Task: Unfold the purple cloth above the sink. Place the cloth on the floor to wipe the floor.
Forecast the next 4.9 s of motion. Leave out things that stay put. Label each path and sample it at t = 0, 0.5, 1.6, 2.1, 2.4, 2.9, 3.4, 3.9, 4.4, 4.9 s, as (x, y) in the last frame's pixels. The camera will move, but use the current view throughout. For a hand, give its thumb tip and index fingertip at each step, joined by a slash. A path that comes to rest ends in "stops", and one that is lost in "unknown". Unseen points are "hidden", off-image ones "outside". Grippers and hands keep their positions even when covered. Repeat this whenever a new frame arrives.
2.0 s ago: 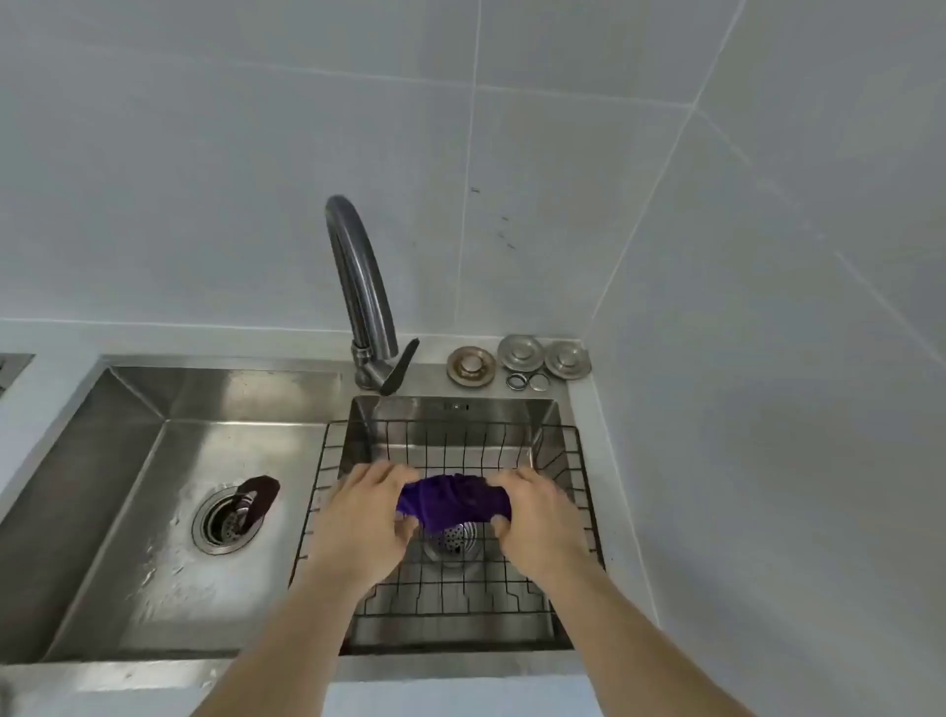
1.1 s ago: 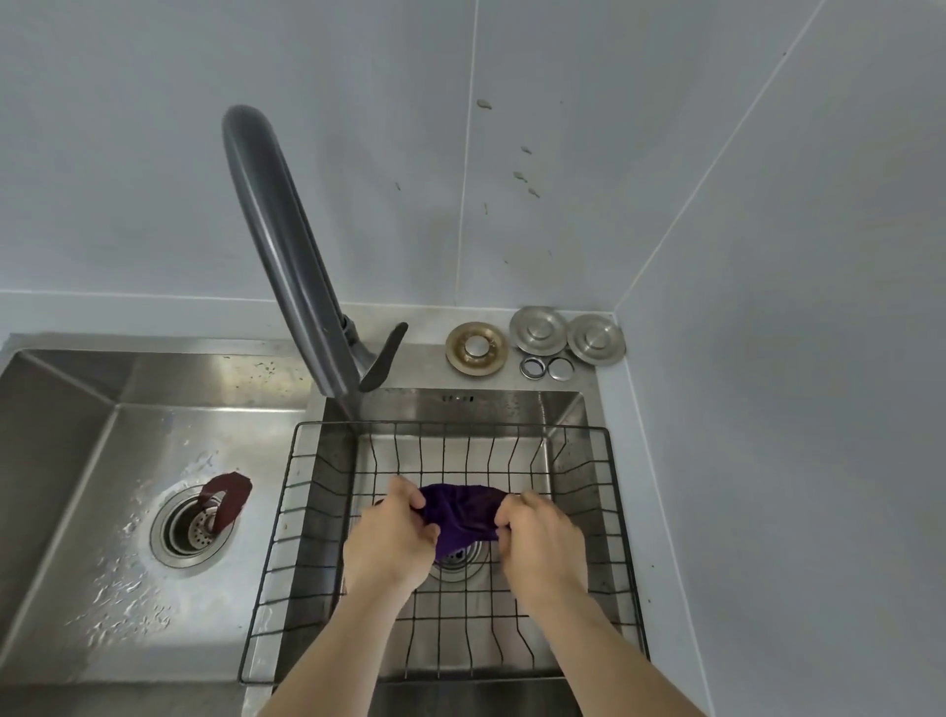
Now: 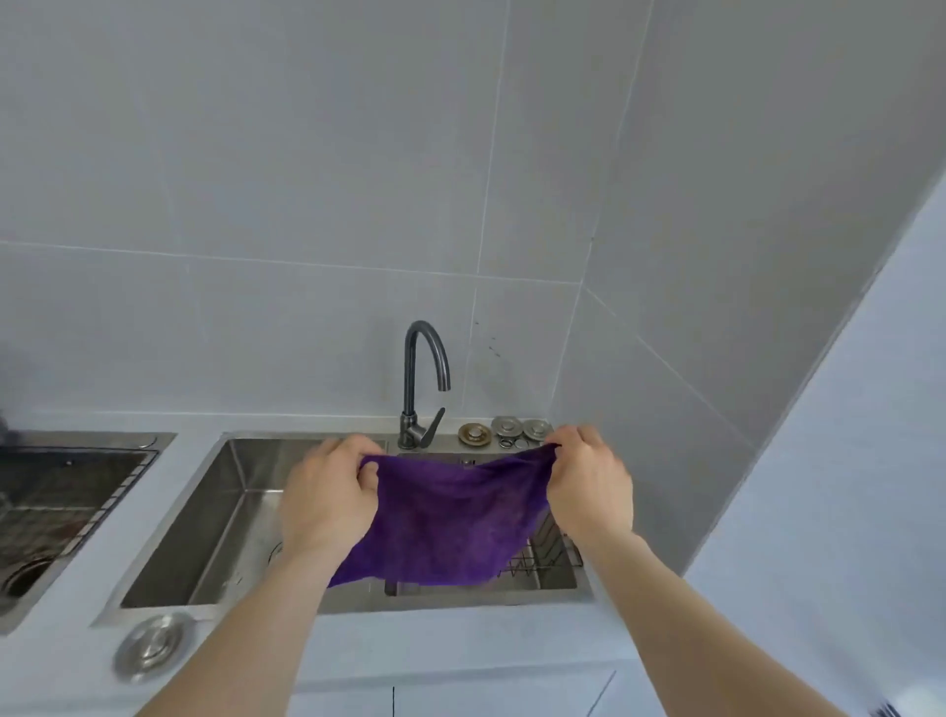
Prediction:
purple cloth: (448, 519) (506, 622) outside outside outside outside outside outside outside outside
left hand: (365, 462)/(383, 456) (383, 550)/(397, 547) outside outside outside outside outside outside stops
right hand: (571, 463)/(550, 441) (677, 538)/(640, 514) outside outside outside outside outside outside outside outside

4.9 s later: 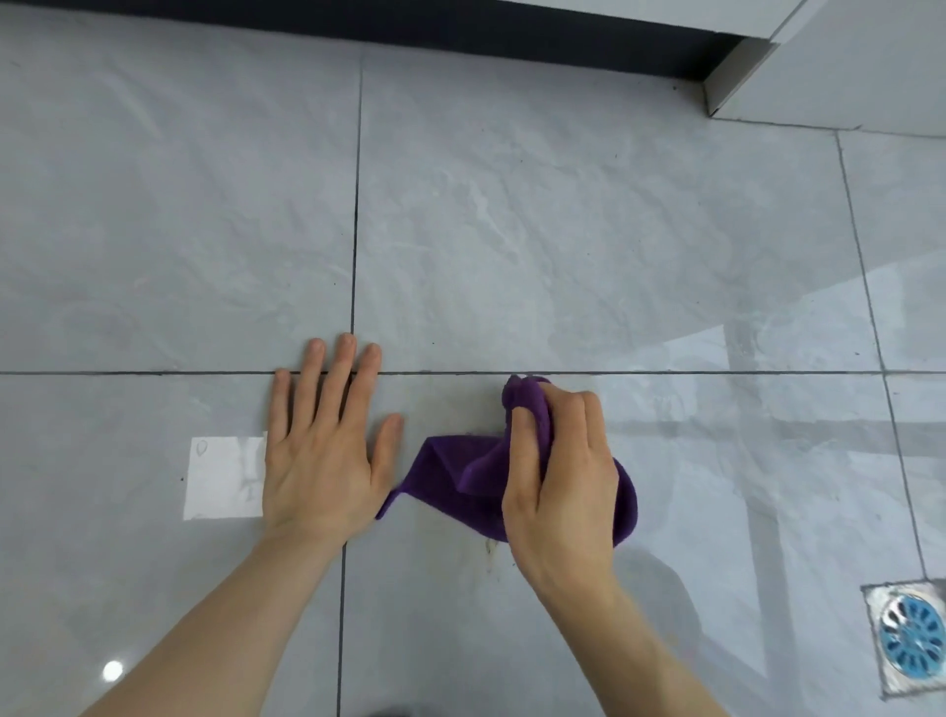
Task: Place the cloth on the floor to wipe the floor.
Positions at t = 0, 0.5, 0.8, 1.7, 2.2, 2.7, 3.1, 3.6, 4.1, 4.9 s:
purple cloth: (510, 473) (494, 483) (499, 439) (598, 487) (574, 513) (501, 573) (526, 564) (527, 351) (549, 350) (574, 408)
left hand: (387, 415)/(360, 349) (387, 414)/(360, 348) (385, 414)/(360, 348) (387, 416)/(360, 348) (389, 414)/(361, 345) (362, 418)/(335, 355) (384, 411)/(357, 345) stops
right hand: (528, 409)/(522, 393) (407, 527)/(423, 442) (413, 461)/(427, 390) (532, 465)/(559, 414) (548, 542)/(550, 475) (498, 513)/(514, 549) (428, 580)/(426, 516) (462, 333)/(460, 283) (508, 359)/(535, 298) (535, 429)/(561, 381)

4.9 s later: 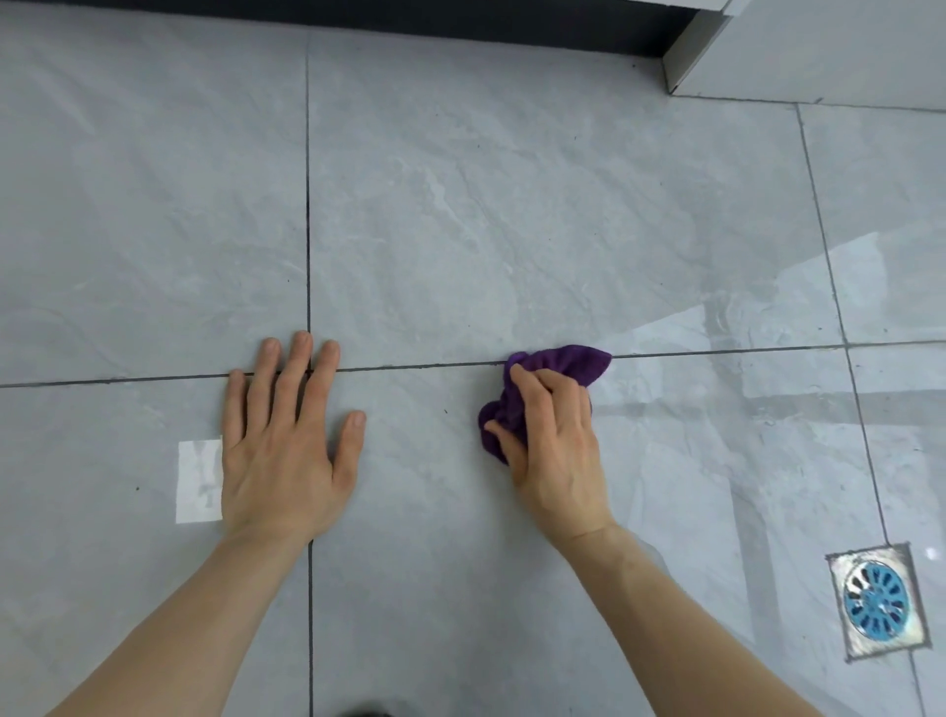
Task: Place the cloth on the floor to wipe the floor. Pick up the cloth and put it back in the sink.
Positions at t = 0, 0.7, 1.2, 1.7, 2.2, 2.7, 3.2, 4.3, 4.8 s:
purple cloth: (538, 396) (557, 437) (475, 359) (496, 394) (494, 452) (569, 523) hidden hidden hidden
left hand: (350, 412)/(316, 345) (349, 412)/(316, 345) (351, 413)/(317, 345) (463, 439)/(455, 337) (464, 499)/(480, 431) (488, 545)/(520, 475) unknown
right hand: (501, 419)/(525, 370) (522, 463)/(555, 406) (436, 383)/(461, 326) (463, 466)/(495, 358) (511, 474)/(498, 432) (582, 553)/(636, 497) unknown

